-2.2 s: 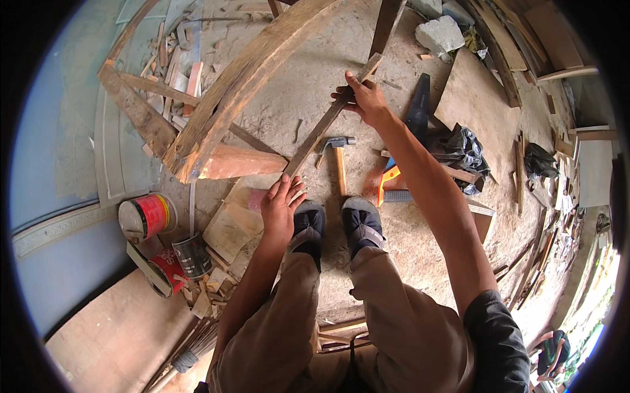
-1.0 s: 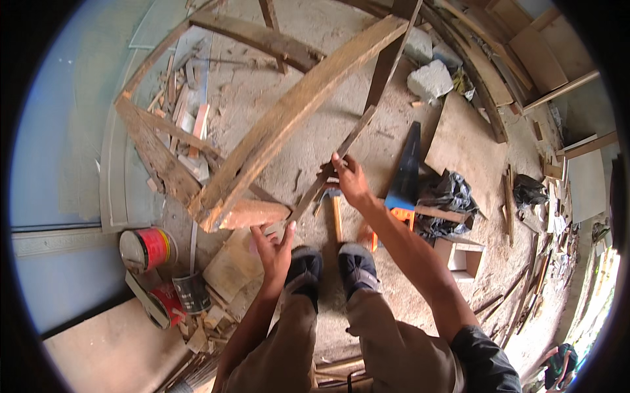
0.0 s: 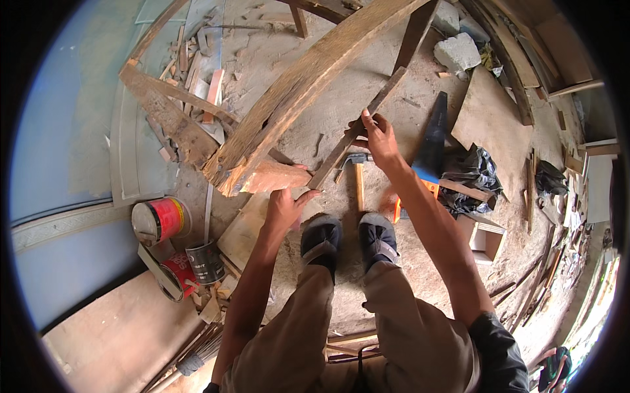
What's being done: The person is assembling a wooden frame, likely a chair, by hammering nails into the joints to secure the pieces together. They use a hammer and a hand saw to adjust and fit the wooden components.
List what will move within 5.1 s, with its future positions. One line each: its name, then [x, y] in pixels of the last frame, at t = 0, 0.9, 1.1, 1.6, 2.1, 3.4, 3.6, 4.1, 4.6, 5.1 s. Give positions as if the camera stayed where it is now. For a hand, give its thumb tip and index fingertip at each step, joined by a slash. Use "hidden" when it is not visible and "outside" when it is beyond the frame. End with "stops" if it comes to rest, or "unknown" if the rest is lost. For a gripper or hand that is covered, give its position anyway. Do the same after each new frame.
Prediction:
hand saw with orange handle: [428, 157] [428, 157] [428, 157] [428, 157] [428, 157] [428, 157] [428, 162] [407, 231] [382, 247] [382, 250]
left hand: [318, 192]/[302, 168] [308, 193]/[294, 168] [307, 193]/[292, 166] [305, 191]/[291, 163] [309, 188]/[294, 161] [313, 191]/[297, 166] [313, 191]/[297, 167] [314, 187]/[296, 165] stops
right hand: [365, 110]/[359, 121] [357, 112]/[359, 118] [355, 112]/[357, 119] [367, 142]/[364, 145] [357, 189]/[353, 192] [427, 214]/[441, 214] [427, 205]/[427, 207] [448, 269]/[454, 264] [430, 281]/[444, 276] [428, 283]/[440, 268]

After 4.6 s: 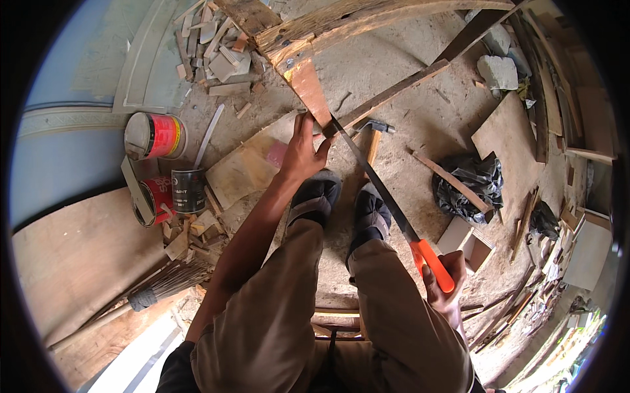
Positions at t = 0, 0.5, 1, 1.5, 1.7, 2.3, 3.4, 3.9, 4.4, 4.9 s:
hand saw with orange handle: [394, 208] [393, 212] [391, 209] [388, 212] [388, 206] [395, 210] [385, 192] [386, 192] [396, 202] [399, 210]
right hand: [423, 266]/[436, 265] [422, 267]/[435, 256] [419, 264]/[423, 248] [420, 264]/[421, 248] [415, 251]/[417, 238] [429, 268]/[432, 251] [411, 233]/[411, 218] [410, 232]/[411, 217] [434, 257]/[436, 238] [439, 268]/[439, 252]

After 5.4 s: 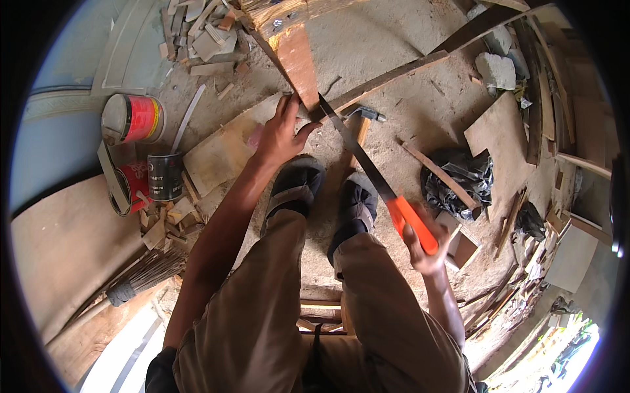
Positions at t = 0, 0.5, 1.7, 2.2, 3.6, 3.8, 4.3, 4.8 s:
narrow wooden strip: [377, 82] [379, 80] [378, 85] [376, 83] [405, 136] [418, 186] outside [475, 301]
hand saw with orange handle: [380, 183] [373, 167] [365, 157] [381, 189] [486, 287] [516, 352] outside [488, 380]
left hand: [318, 125]/[302, 92] [319, 124]/[304, 91] [321, 125]/[305, 93] [319, 124]/[303, 93] [365, 139]/[351, 125] [442, 147]/[418, 98] unknown
right hand: [409, 226]/[409, 211] [394, 202]/[393, 189] [386, 185]/[387, 173] [409, 229]/[405, 214] [466, 332]/[474, 316] [487, 381]/[497, 366] outside outside/[477, 384]

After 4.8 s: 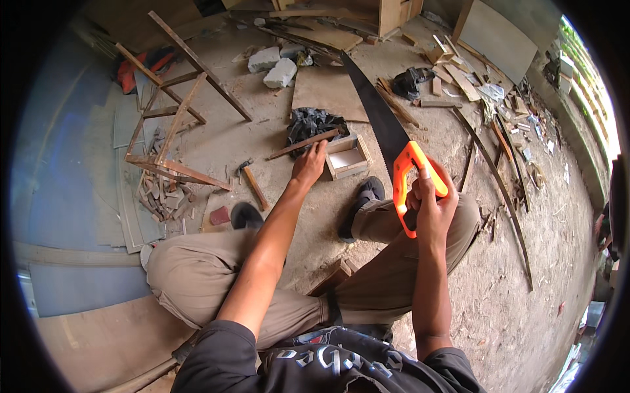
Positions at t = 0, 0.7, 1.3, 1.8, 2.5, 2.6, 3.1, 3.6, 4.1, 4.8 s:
narrow wooden strip: [290, 149] [359, 146] [347, 156] [334, 160] stops
hand saw with orange handle: [392, 140] [425, 155] [411, 158] [398, 172] [390, 179] [392, 179] [387, 180] [383, 179] [381, 178] [379, 183]
left hand: [322, 154]/[323, 143] [380, 153]/[374, 129] [372, 156]/[365, 149] [380, 168]/[362, 155] [357, 167]/[355, 158] [360, 166]/[356, 157] [363, 152]/[356, 159] [365, 147]/[360, 154] stops
right hand: [424, 171]/[420, 159] [445, 188]/[446, 180] [432, 188]/[435, 179] [407, 197]/[415, 189] [385, 203]/[397, 195] [390, 205]/[400, 197] [391, 212]/[401, 202] [386, 208]/[395, 199] [383, 207]/[395, 194] [381, 214]/[393, 200]

